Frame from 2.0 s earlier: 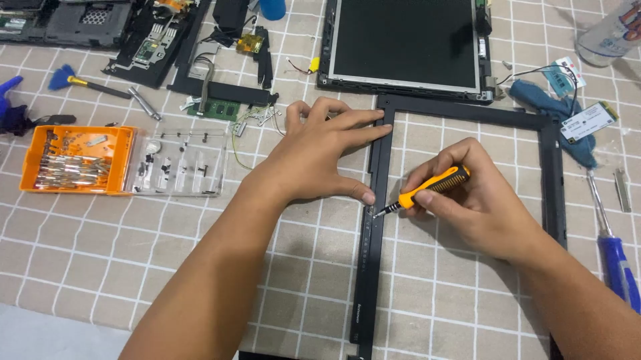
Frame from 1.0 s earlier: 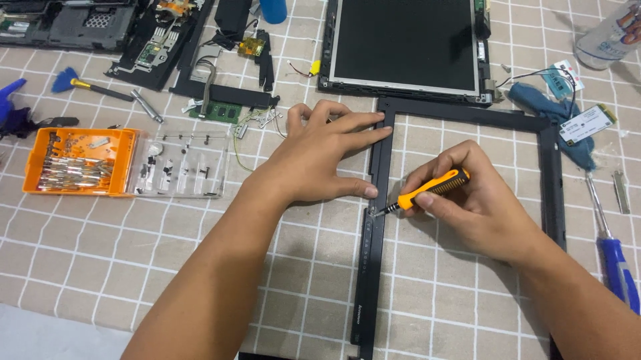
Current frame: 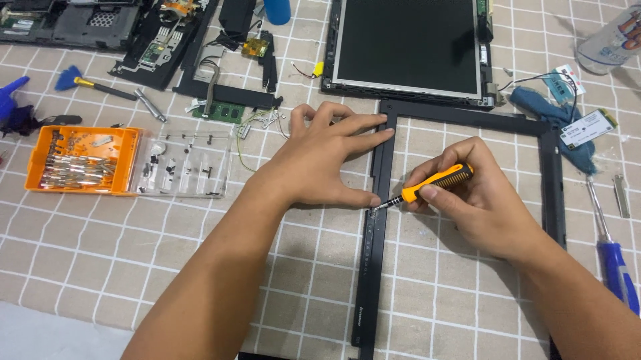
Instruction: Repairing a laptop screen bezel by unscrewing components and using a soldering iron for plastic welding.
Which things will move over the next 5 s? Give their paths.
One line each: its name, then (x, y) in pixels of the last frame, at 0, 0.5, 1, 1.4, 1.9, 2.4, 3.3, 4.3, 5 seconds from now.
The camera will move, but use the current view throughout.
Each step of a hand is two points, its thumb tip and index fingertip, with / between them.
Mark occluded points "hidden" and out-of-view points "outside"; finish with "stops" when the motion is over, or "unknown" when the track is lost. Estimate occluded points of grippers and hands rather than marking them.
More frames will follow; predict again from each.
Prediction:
orange and black screwdriver: (429, 185) (426, 184) (425, 187) (426, 184) (425, 186) (425, 187) (425, 188) (428, 186) (461, 176)
right hand: (425, 190)/(441, 171) (425, 186)/(439, 171) (424, 190)/(438, 173) (426, 188)/(439, 173) (425, 189)/(438, 172) (424, 190)/(438, 173) (423, 191)/(435, 174) (425, 190)/(438, 173) (460, 178)/(486, 152)

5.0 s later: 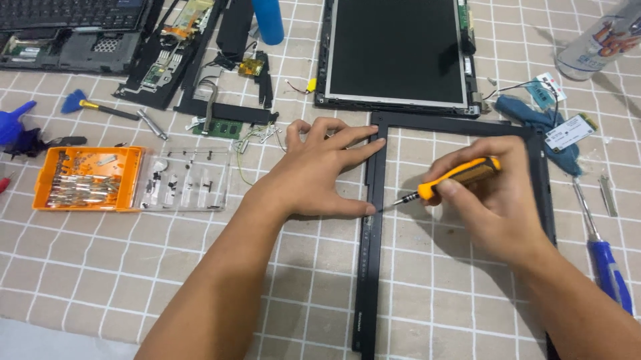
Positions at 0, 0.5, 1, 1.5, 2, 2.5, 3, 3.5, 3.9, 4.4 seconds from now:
orange and black screwdriver: (446, 181) (381, 224) (361, 228) (348, 226) (353, 228) (363, 226) (365, 224) (371, 234) (383, 222) (357, 241)
right hand: (445, 183)/(468, 158) (397, 222)/(410, 200) (379, 225)/(376, 203) (366, 225)/(370, 202) (368, 225)/(372, 208) (369, 224)/(377, 203) (371, 224)/(381, 205) (371, 232)/(387, 208) (368, 222)/(400, 195) (375, 233)/(378, 224)

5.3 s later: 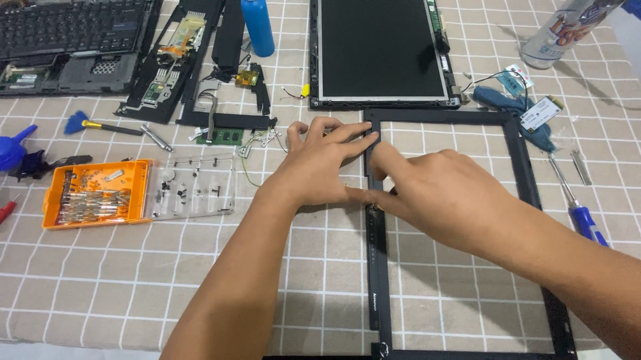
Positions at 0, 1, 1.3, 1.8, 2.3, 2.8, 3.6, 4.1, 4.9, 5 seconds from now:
black laptop screen bezel: (376, 226) (402, 225) (413, 214) (461, 187) (421, 157) (293, 79) (362, 156) (391, 138) (341, 133) (333, 131)
left hand: (378, 200)/(377, 136) (397, 185)/(410, 122) (400, 166)/(405, 106) (396, 156)/(412, 138) (411, 172)/(413, 150) (301, 91)/(311, 87) (360, 115)/(365, 121) (390, 146)/(372, 125) (353, 105)/(333, 108) (345, 103)/(327, 106)
right hand: (364, 201)/(387, 172) (404, 229)/(418, 178) (411, 214)/(423, 156) (477, 187)/(473, 133) (441, 147)/(441, 98) (414, 176)/(416, 179) (432, 160)/(431, 154) (478, 126)/(460, 125) (454, 163)/(448, 155) (451, 171)/(449, 160)

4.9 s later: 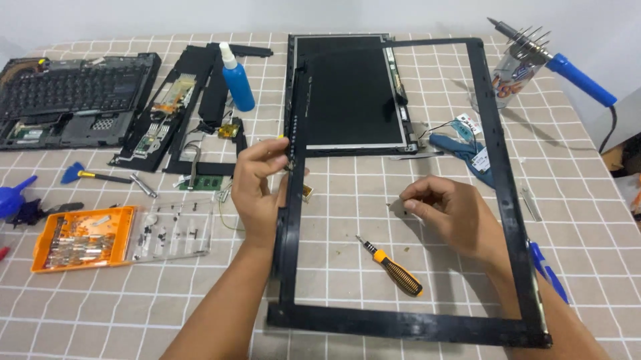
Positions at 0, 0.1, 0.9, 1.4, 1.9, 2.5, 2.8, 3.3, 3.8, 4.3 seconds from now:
black laptop screen bezel: (293, 185) (288, 182) (239, 170) (250, 164) (237, 169) (239, 167) (239, 166) (239, 165) (239, 161) (248, 155)
orange and black screwdriver: (392, 267) (392, 267) (392, 267) (392, 267) (392, 267) (392, 267) (392, 267) (392, 267) (392, 267) (443, 240)
left hand: (303, 161)/(286, 164) (298, 159)/(281, 162) (257, 145)/(253, 152) stops
right hand: (405, 205)/(402, 198) (405, 212)/(403, 202) (415, 209)/(405, 204) (417, 238)/(419, 223) (400, 197)/(393, 195) (386, 230)/(383, 225) (391, 220)/(395, 219) (412, 204)/(403, 203) (413, 211)/(401, 202) (444, 249)/(439, 218)

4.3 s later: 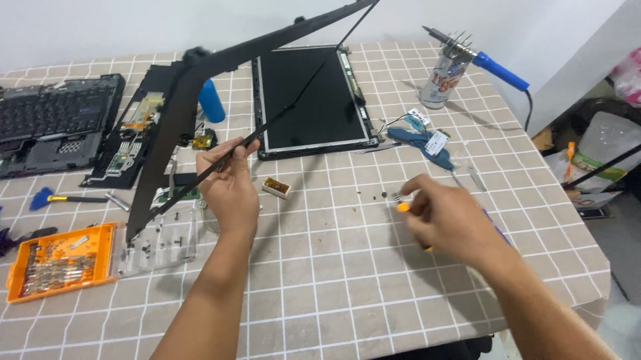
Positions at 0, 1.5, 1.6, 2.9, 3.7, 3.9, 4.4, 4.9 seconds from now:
black laptop screen bezel: (228, 156) (251, 155) (251, 155) (238, 150) (236, 150) (238, 151) (230, 151) (227, 151)
orange and black screwdriver: (409, 213) (453, 212) stops
blue cleaning cloth: (420, 142) (435, 131) (442, 130) (393, 216) (357, 216) (353, 190) (380, 223) (304, 254)
left hand: (238, 147)/(232, 151) (258, 155)/(263, 158) (258, 154)/(263, 157) (246, 156)/(253, 154) (244, 155)/(250, 152) (245, 156)/(251, 153) (238, 154)/(246, 153) (237, 153)/(245, 155)
right hand: (410, 221)/(403, 196) (445, 128)/(442, 123) (450, 126)/(443, 122) (408, 222)/(401, 213) (366, 204)/(355, 198) (365, 190)/(356, 184) (390, 214)/(376, 205) (312, 249)/(303, 232)

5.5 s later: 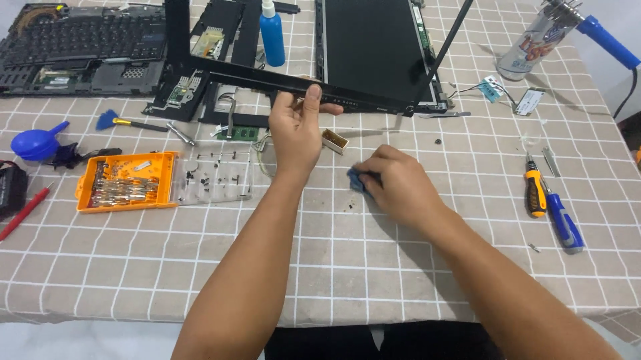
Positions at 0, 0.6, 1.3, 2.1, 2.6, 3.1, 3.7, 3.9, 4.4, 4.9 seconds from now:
blue cleaning cloth: (358, 180) (407, 180) (393, 196) (329, 200) (346, 182) (341, 158) (355, 160) (358, 156) (347, 154) (350, 158)
right hand: (365, 177)/(357, 167) (435, 176)/(423, 156) (412, 221)/(396, 217) (326, 208)/(326, 203) (320, 199)/(313, 194) (342, 167)/(339, 158) (379, 168)/(374, 158) (377, 157)/(382, 141) (352, 154)/(349, 140) (356, 160)/(348, 142)

